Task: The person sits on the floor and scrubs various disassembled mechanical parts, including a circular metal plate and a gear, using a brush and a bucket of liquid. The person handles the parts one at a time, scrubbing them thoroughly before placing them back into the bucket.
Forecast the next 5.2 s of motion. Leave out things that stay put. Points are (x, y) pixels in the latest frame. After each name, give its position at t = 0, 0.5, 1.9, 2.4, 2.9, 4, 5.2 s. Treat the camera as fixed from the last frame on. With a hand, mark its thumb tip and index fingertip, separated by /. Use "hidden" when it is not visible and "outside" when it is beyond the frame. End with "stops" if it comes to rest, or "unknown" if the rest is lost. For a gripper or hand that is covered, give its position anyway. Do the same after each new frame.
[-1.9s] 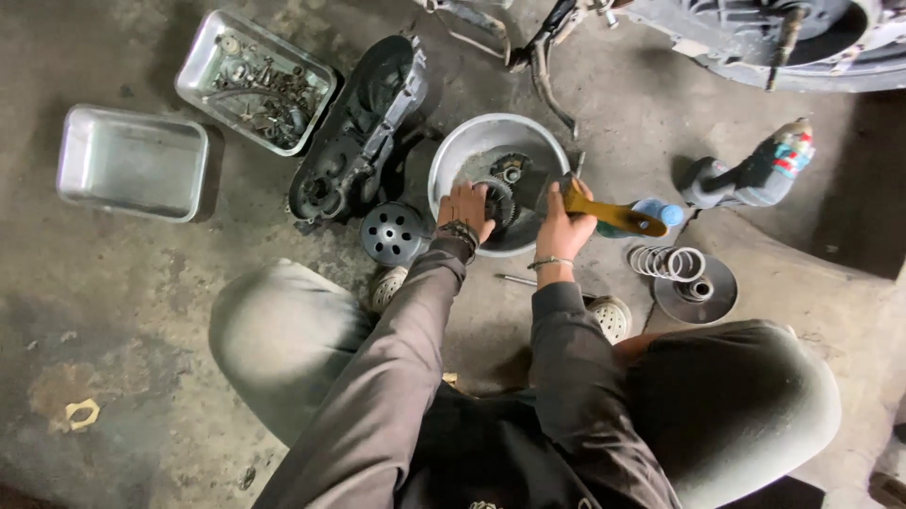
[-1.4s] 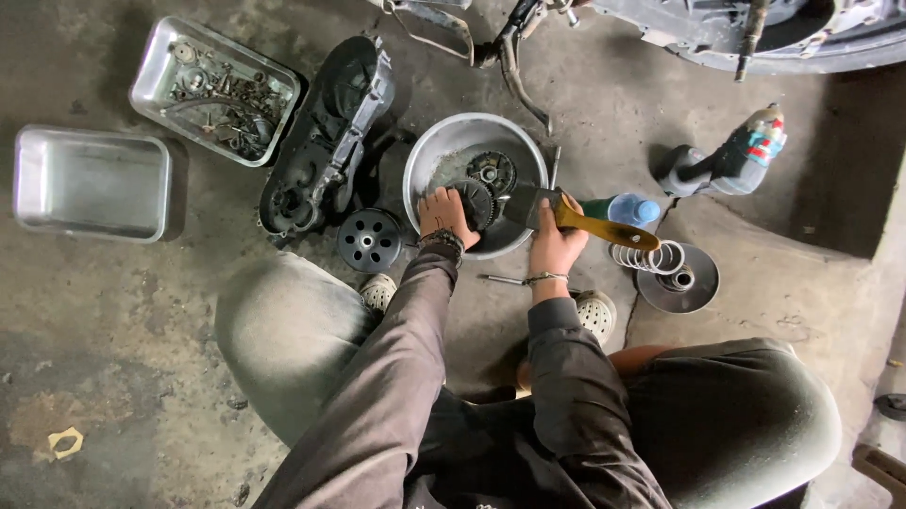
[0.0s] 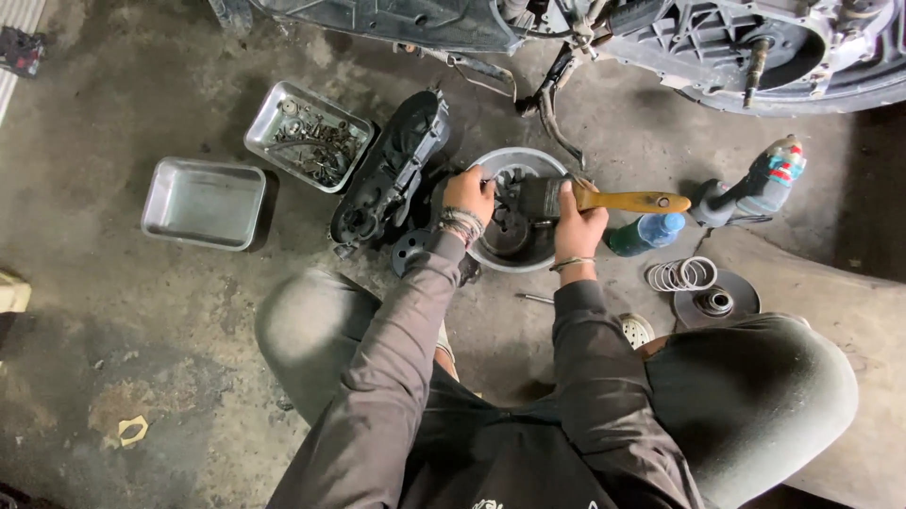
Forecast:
brush with yellow wooden handle: (602, 201) (564, 215) (592, 186) (543, 201) (574, 211) (571, 196) (591, 221)
round finned metal pulley plate: (511, 194) (515, 203) (499, 216) (487, 201) (487, 186) (496, 218) (468, 186)
left hand: (494, 179)/(486, 181) (487, 198)/(483, 200) (471, 201)/(470, 204) (459, 199)/(458, 196) (460, 198)/(449, 197) (478, 219)/(473, 211) (445, 201)/(441, 198)
right hand: (564, 184)/(578, 182) (531, 195)/(551, 187) (557, 177)/(571, 185) (512, 202)/(534, 194) (531, 198)/(545, 192) (526, 189)/(545, 178) (553, 214)/(572, 218)

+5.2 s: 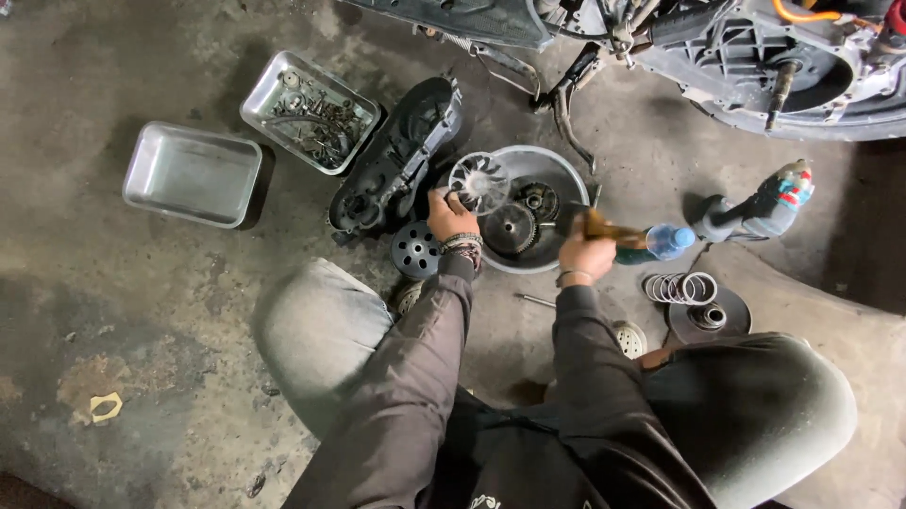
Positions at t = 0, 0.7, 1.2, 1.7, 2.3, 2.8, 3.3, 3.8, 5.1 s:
brush with yellow wooden handle: (600, 229) (583, 213) (551, 214) (579, 210) (578, 211) (595, 186) (551, 188) (567, 205) (613, 187)
round finned metal pulley plate: (478, 182) (516, 206) (515, 199) (498, 192) (512, 190) (491, 201) (495, 189) (475, 190) (505, 204)
left hand: (453, 196)/(449, 192) (489, 205)/(488, 203) (483, 208)/(481, 204) (470, 200)/(466, 196) (482, 202)/(484, 193) (485, 179)/(499, 182) (476, 180)/(495, 186) (440, 170)/(464, 168) (451, 169)/(498, 180)
right hand: (564, 218)/(581, 224) (547, 208)/(556, 208) (524, 201)/(539, 195) (547, 206)/(554, 207) (543, 204)/(552, 200) (547, 191)/(554, 184) (513, 197)/(523, 192) (531, 202)/(546, 194) (557, 184)/(568, 183)

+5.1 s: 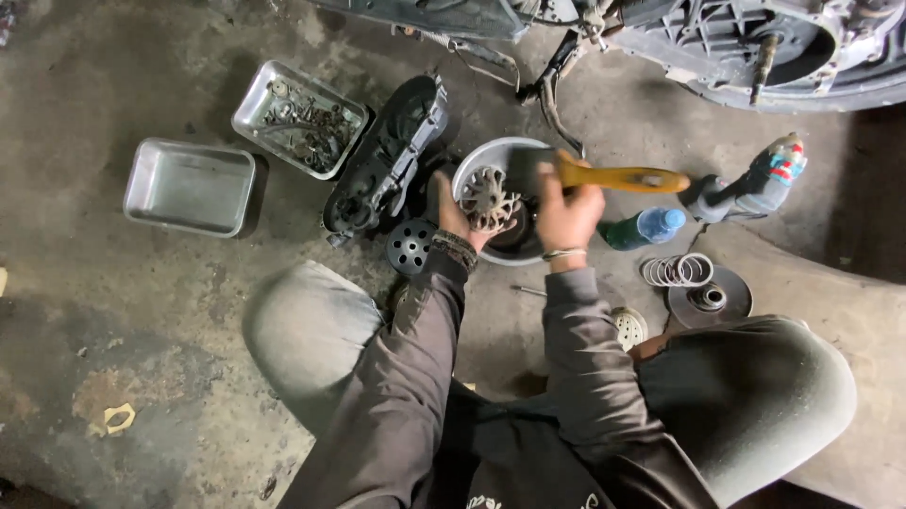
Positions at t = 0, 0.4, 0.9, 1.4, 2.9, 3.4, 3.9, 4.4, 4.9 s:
brush with yellow wooden handle: (595, 175) (555, 178) (545, 189) (579, 188) (501, 222) (567, 185) (603, 190) (543, 199) (603, 184)
round finned metal pulley plate: (490, 199) (465, 189) (474, 181) (480, 193) (476, 172) (474, 177) (499, 217) (471, 192) (501, 215)
left hand: (432, 168)/(483, 176) (426, 166)/(462, 167) (440, 160)/(466, 166) (454, 166)/(471, 172) (447, 155)/(460, 171) (448, 158)/(468, 152) (484, 183)/(499, 186) (451, 170)/(455, 171) (483, 178)/(467, 204)
right hand: (539, 176)/(550, 174) (498, 194)/(523, 193) (502, 192)/(517, 165) (531, 184)/(545, 165) (464, 193)/(464, 179) (516, 192)/(528, 172) (539, 170)/(550, 162) (493, 203)/(499, 184) (553, 165)/(564, 156)

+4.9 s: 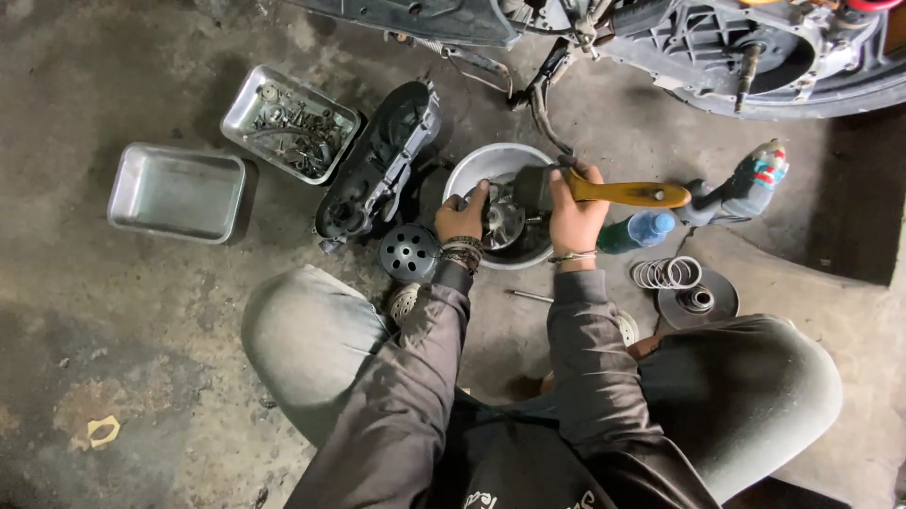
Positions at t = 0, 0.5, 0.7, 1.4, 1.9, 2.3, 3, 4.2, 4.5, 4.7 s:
brush with yellow wooden handle: (602, 191) (541, 212) (587, 219) (548, 213) (538, 219) (524, 213) (567, 207) (604, 216) (613, 194) (578, 175)
round finned metal pulley plate: (500, 219) (505, 193) (495, 191) (472, 197) (458, 177) (471, 177) (479, 182) (479, 189) (481, 190) (490, 208)
left hand: (483, 182)/(465, 207) (472, 184)/(482, 192) (460, 186)/(470, 196) (442, 199)/(437, 196) (428, 186)/(426, 184) (439, 184)/(444, 192) (455, 169)/(452, 166) (467, 172)/(459, 172) (479, 176)/(469, 172) (490, 185)/(479, 182)
right hand: (553, 171)/(564, 163) (525, 183)/(536, 171) (562, 175)/(575, 166) (510, 199)/(525, 184) (502, 198)/(516, 182) (503, 205)/(519, 187) (519, 195)/(531, 188) (559, 181)/(571, 181) (563, 171)/(573, 172) (535, 170)/(554, 167)

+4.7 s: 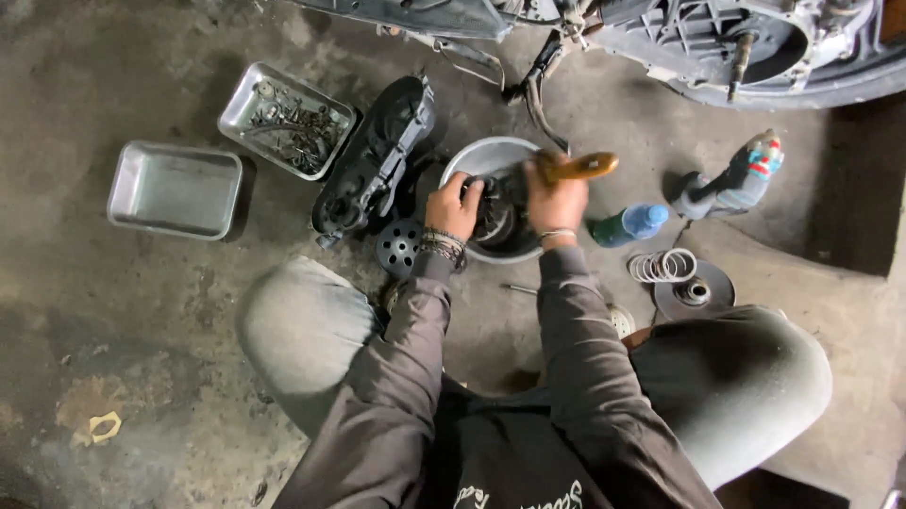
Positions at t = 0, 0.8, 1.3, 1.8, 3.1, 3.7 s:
brush with yellow wooden handle: (566, 170) (553, 206) (575, 193) (573, 217) (581, 230) (583, 223)
round finned metal pulley plate: (481, 205) (491, 233) (468, 213) (405, 235) (397, 247) (397, 247)
left hand: (480, 182)/(470, 180) (478, 188)/(477, 194) (454, 184)/(451, 200) (377, 229)/(381, 235) (490, 214)/(486, 193) (473, 218)/(475, 215)
right hand: (524, 166)/(543, 162) (516, 176)/(529, 168) (534, 188)/(545, 182) (541, 193)/(553, 196) (566, 205)/(571, 207) (571, 200)/(574, 198)

